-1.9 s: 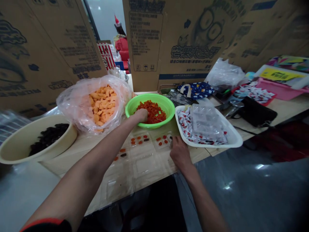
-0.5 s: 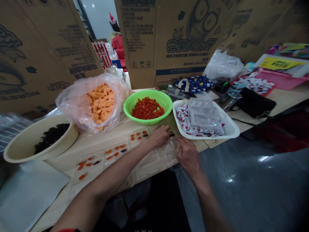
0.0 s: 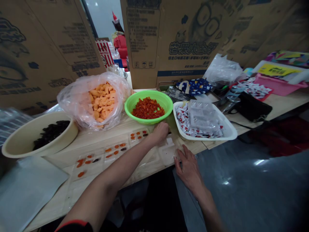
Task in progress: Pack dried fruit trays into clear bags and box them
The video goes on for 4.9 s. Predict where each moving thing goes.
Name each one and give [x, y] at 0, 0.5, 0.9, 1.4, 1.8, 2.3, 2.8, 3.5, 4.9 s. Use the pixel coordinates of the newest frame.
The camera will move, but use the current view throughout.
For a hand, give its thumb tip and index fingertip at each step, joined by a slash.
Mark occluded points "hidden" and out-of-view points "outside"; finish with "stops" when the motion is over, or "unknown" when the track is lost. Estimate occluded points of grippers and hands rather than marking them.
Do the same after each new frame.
left hand: [167, 128]/[167, 131] [141, 149]/[143, 149] [73, 200]/[77, 186] [77, 204]/[80, 187] [70, 166]/[74, 165] [76, 168]/[83, 166] [77, 176]/[78, 177] [83, 164]/[89, 156] [119, 181]/[124, 166]
right hand: [176, 157]/[177, 150] [176, 156]/[177, 147] [170, 134]/[167, 135] [162, 134]/[162, 135] [100, 160]/[91, 160] [98, 149]/[91, 147] [145, 113]/[146, 112] [148, 126]/[145, 122] [174, 114]/[177, 114]

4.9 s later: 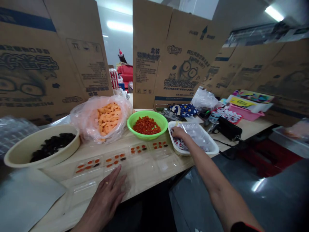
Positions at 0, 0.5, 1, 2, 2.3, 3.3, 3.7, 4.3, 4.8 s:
bunch of small white and red sachets: hidden [139, 147] [89, 178] [105, 175] [122, 166] [140, 155] [148, 152] [144, 156] [144, 156]
left hand: [121, 192]/[127, 175] [126, 157]/[127, 152] [68, 182]/[72, 175] [92, 182]/[95, 180] [91, 179]/[93, 179] [115, 173]/[125, 171] [122, 167]/[124, 170] [120, 178]/[123, 174] [144, 171]/[141, 158]
right hand: [169, 132]/[171, 131] [142, 145]/[145, 144] [99, 169]/[96, 170] [116, 166]/[110, 166] [125, 161]/[120, 158] [141, 152]/[138, 149] [151, 144]/[149, 141] [152, 147]/[146, 144] [170, 139]/[166, 135]

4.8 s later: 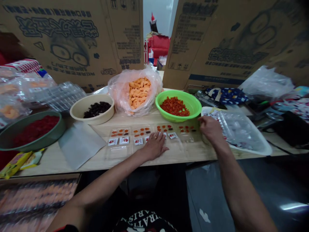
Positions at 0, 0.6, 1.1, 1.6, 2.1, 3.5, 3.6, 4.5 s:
small white and red sachet: hidden hidden hidden hidden [195, 135] [190, 141] [193, 138] [193, 138]
left hand: [168, 148]/[166, 136] [174, 151]/[172, 138] [174, 147]/[171, 135] [193, 154]/[190, 140] [190, 155]/[187, 141] [164, 143]/[165, 134] [162, 142]/[163, 132] [143, 147]/[142, 135]
right hand: [202, 124]/[197, 120] [217, 121]/[214, 123] [196, 139]/[195, 140] [218, 131]/[214, 131] [202, 136]/[195, 134] [194, 144]/[195, 145] [197, 140]/[197, 141] [183, 145]/[183, 136]

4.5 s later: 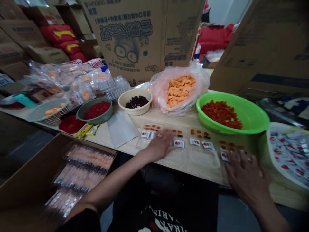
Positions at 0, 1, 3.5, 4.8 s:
orange dried fruit slices: hidden hidden [158, 130] [153, 146]
left hand: [175, 147]/[175, 135] [171, 155]/[175, 142] unknown
right hand: [225, 162]/[227, 151] [197, 146]/[202, 135] [154, 126]/[154, 130] [159, 138]/[162, 142]

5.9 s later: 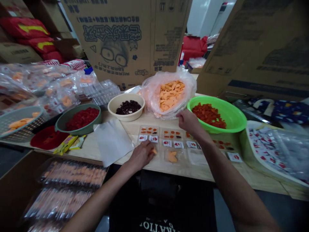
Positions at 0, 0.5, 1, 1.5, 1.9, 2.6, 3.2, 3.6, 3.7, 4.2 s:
orange dried fruit slices: [154, 151] [149, 151] [153, 149] [148, 148] stops
left hand: [153, 153]/[155, 151] [143, 148]/[149, 148] [150, 151]/[153, 150] [170, 162]/[172, 162] [165, 134]/[171, 133] [164, 93]/[166, 92] [196, 158]/[199, 154] [195, 159]/[197, 165] [192, 148]/[194, 153] [166, 97]/[168, 96]
right hand: [179, 119]/[175, 117] [166, 105]/[168, 107] [179, 140]/[172, 138] [189, 165]/[176, 160] [184, 141]/[176, 140] [175, 95]/[174, 98] [212, 160]/[210, 157] [214, 170]/[207, 170] [212, 159]/[206, 160] [168, 108]/[166, 107]

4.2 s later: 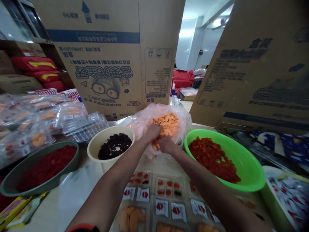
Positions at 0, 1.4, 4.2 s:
clear plastic tray lids: outside outside [222, 227]
left hand: [159, 131]/[161, 130] outside [210, 198]/[208, 189]
right hand: [161, 145]/[159, 143] outside outside/[218, 207]

